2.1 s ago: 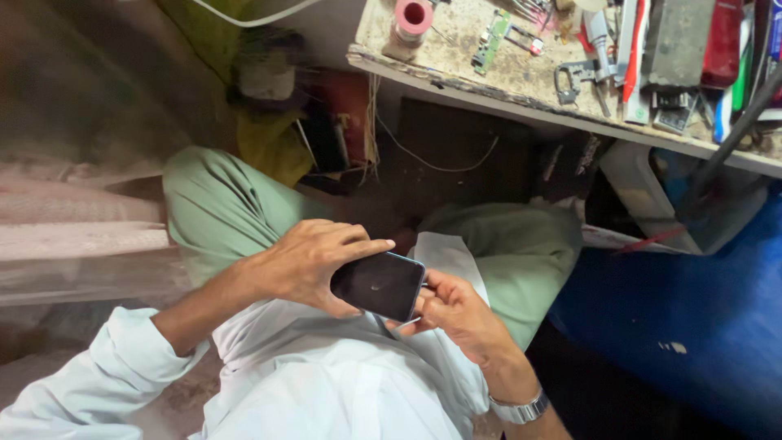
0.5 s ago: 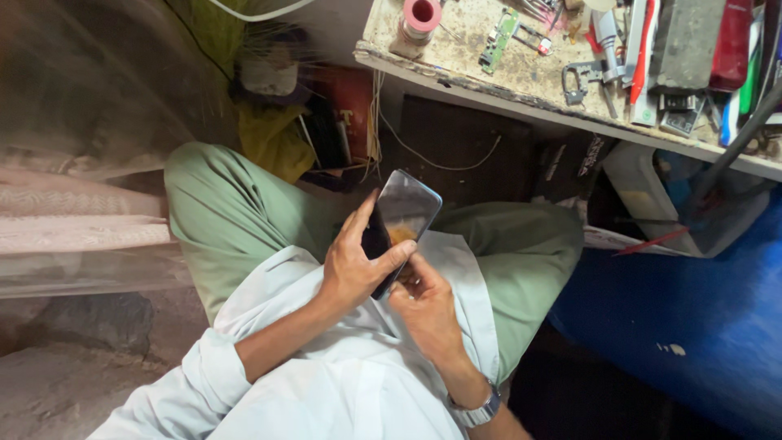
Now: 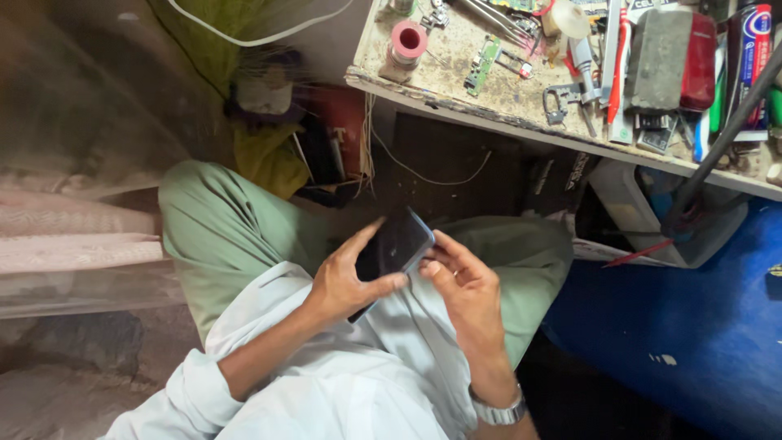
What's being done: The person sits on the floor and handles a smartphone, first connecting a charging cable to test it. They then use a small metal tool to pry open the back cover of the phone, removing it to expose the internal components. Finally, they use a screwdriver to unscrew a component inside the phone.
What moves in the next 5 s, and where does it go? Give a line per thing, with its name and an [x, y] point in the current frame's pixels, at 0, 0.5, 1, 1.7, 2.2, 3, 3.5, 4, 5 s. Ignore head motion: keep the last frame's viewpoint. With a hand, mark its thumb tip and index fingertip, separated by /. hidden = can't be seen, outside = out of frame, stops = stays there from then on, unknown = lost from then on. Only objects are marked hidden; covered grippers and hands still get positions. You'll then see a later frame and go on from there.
black smartphone body: [386, 257] [388, 262] [378, 277] [382, 309] [376, 318] [372, 239] [365, 239] [363, 247] [370, 287]
left hand: [401, 282]/[378, 219] [399, 302]/[389, 217] [390, 309]/[383, 234] [381, 339]/[409, 271] [365, 342]/[406, 286] [386, 283]/[317, 189] [389, 272]/[333, 197] [381, 284]/[331, 200] [347, 339]/[371, 255]
right hand: [430, 269]/[434, 235] [429, 283]/[424, 246] [413, 301]/[408, 259] [426, 295]/[413, 266] [413, 306]/[403, 282] [406, 305]/[407, 270] [393, 305]/[398, 271] [395, 294]/[399, 254] [407, 285]/[396, 256]

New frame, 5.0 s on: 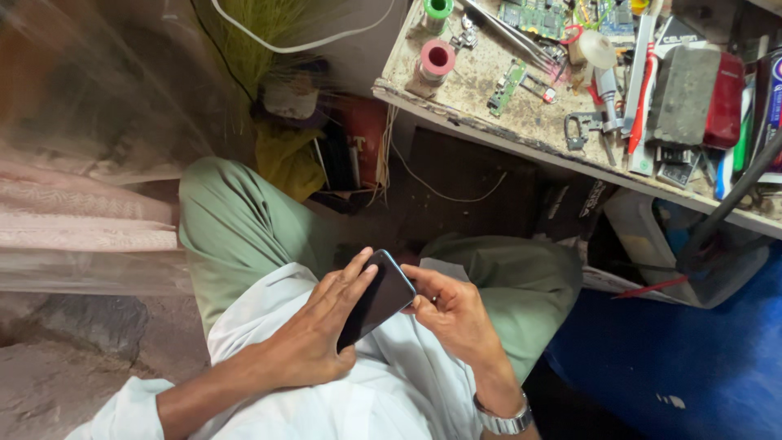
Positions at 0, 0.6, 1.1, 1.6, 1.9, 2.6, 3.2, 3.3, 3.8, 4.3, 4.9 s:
black smartphone body: [373, 297] [364, 311] [357, 318] [361, 325] [358, 317] [357, 251] [344, 243] [331, 243] [337, 236] [337, 243] [324, 255]
blue phone back cover: hidden hidden hidden hidden hidden [374, 259] [373, 252] [374, 254] [407, 254] [518, 200] [526, 50]
left hand: [344, 348]/[376, 266] [322, 351]/[382, 288] [316, 357]/[382, 296] [301, 365]/[387, 306] [306, 355]/[384, 292] [340, 292]/[367, 209] [329, 276]/[362, 200] [322, 265]/[362, 202] [319, 249]/[351, 195] [334, 245]/[355, 203] [324, 260]/[344, 216]
right hand: [410, 299]/[401, 269] [408, 320]/[396, 286] [409, 337]/[390, 302] [401, 324]/[391, 291] [406, 295]/[392, 285] [373, 268]/[367, 246] [384, 256]/[379, 239] [388, 257]/[384, 240] [433, 256]/[428, 237] [555, 209]/[546, 182] [559, 46]/[579, 38]

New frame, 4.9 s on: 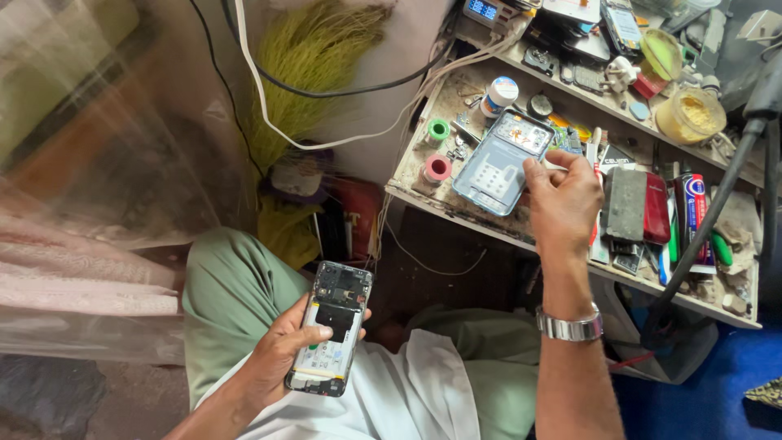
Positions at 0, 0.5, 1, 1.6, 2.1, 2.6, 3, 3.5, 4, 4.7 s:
black smartphone body: [330, 328] [335, 326] [317, 332] [295, 365] [277, 383] [278, 390] [292, 350] [317, 316] [329, 280] [348, 319]
left hand: [331, 333]/[349, 291] [337, 331]/[355, 291] [320, 333]/[332, 295] [297, 371]/[303, 325] [271, 372]/[285, 344] [273, 382]/[288, 353] [280, 363]/[298, 310] [306, 325]/[327, 274] [333, 322]/[318, 239] [350, 334]/[371, 281]
right hand: [529, 161]/[543, 155] [573, 238]/[554, 232] [432, 353]/[428, 371] [454, 410]/[452, 408] outside outside/[435, 407] [424, 430]/[438, 380] [388, 364]/[410, 353] [368, 355]/[407, 353] [370, 372]/[396, 366]

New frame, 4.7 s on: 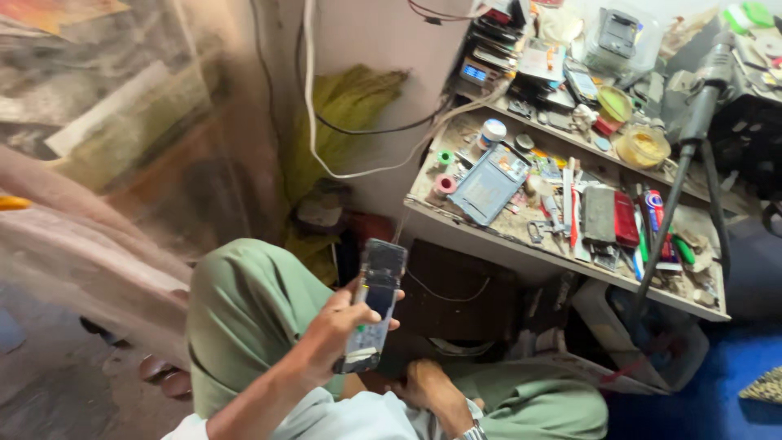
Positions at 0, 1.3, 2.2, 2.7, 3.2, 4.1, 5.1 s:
black smartphone body: [373, 306] [386, 294] [390, 302] [389, 308] [385, 316] stops
small screwdriver: [551, 209] [587, 202] [423, 301] [414, 298] stops
left hand: [376, 314]/[390, 276] [381, 275]/[408, 280] [375, 269]/[418, 287] [378, 277]/[419, 289] [381, 289]/[414, 301] [375, 292]/[401, 318] [376, 292]/[401, 310]
right hand: [385, 384]/[409, 380] [588, 211]/[606, 214] [416, 303]/[423, 296] [405, 300]/[417, 290] [402, 303]/[411, 303] [401, 306]/[403, 289] [399, 302]/[403, 288]

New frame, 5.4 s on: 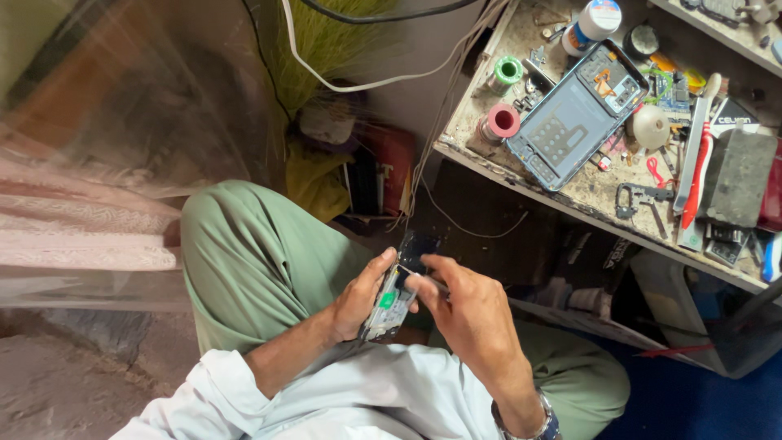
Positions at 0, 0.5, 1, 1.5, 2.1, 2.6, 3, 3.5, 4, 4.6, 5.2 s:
black smartphone body: [396, 288] [397, 288] [400, 286] [398, 283] [367, 242] [385, 293] [383, 303] [385, 302] [383, 301] [381, 294] [376, 292]
small screwdriver: [429, 284] [433, 285] [609, 164] hidden hidden [436, 296] [427, 306] [426, 305] [417, 301] [418, 288] [421, 291]
left hand: [386, 251]/[419, 280] [385, 249]/[419, 278] [385, 238]/[440, 261] [383, 235]/[436, 248] [331, 190]/[406, 198] [366, 244]/[431, 266] [362, 258]/[427, 275] [370, 271]/[416, 272] [368, 269]/[409, 289] [359, 260]/[405, 279] [352, 250]/[411, 259]
right hand: [411, 284]/[425, 260] [420, 286]/[424, 270] [596, 156]/[593, 139] [590, 126]/[590, 120] [606, 101]/[612, 107] [430, 307]/[439, 280] [414, 307]/[423, 286] [413, 302]/[426, 288] [414, 304]/[417, 292] [407, 294]/[413, 269] [408, 297]/[412, 277]

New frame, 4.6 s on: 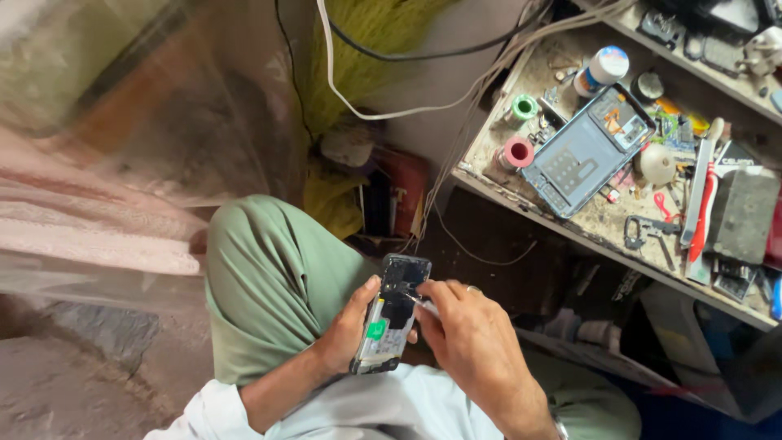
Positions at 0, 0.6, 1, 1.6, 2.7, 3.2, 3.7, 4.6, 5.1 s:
black smartphone body: [390, 314] [387, 311] [402, 295] [397, 286] [398, 305] stops
small screwdriver: [429, 308] [432, 311] [618, 217] hidden [464, 313] [464, 315] [443, 307] [452, 309] [450, 307]
left hand: [371, 278]/[414, 301] [365, 268]/[422, 280] [386, 244]/[448, 264] [381, 241]/[437, 258] [381, 259]/[441, 278] [384, 265]/[439, 281] [386, 279]/[429, 284] [385, 273]/[430, 286] [386, 271]/[433, 283]
right hand: [417, 314]/[425, 288] [419, 316]/[424, 296] [596, 216]/[600, 197] [616, 140]/[623, 128] [450, 311]/[462, 297] [450, 312]/[461, 300] [443, 323]/[449, 307] [442, 317]/[452, 286] [446, 311]/[449, 298]

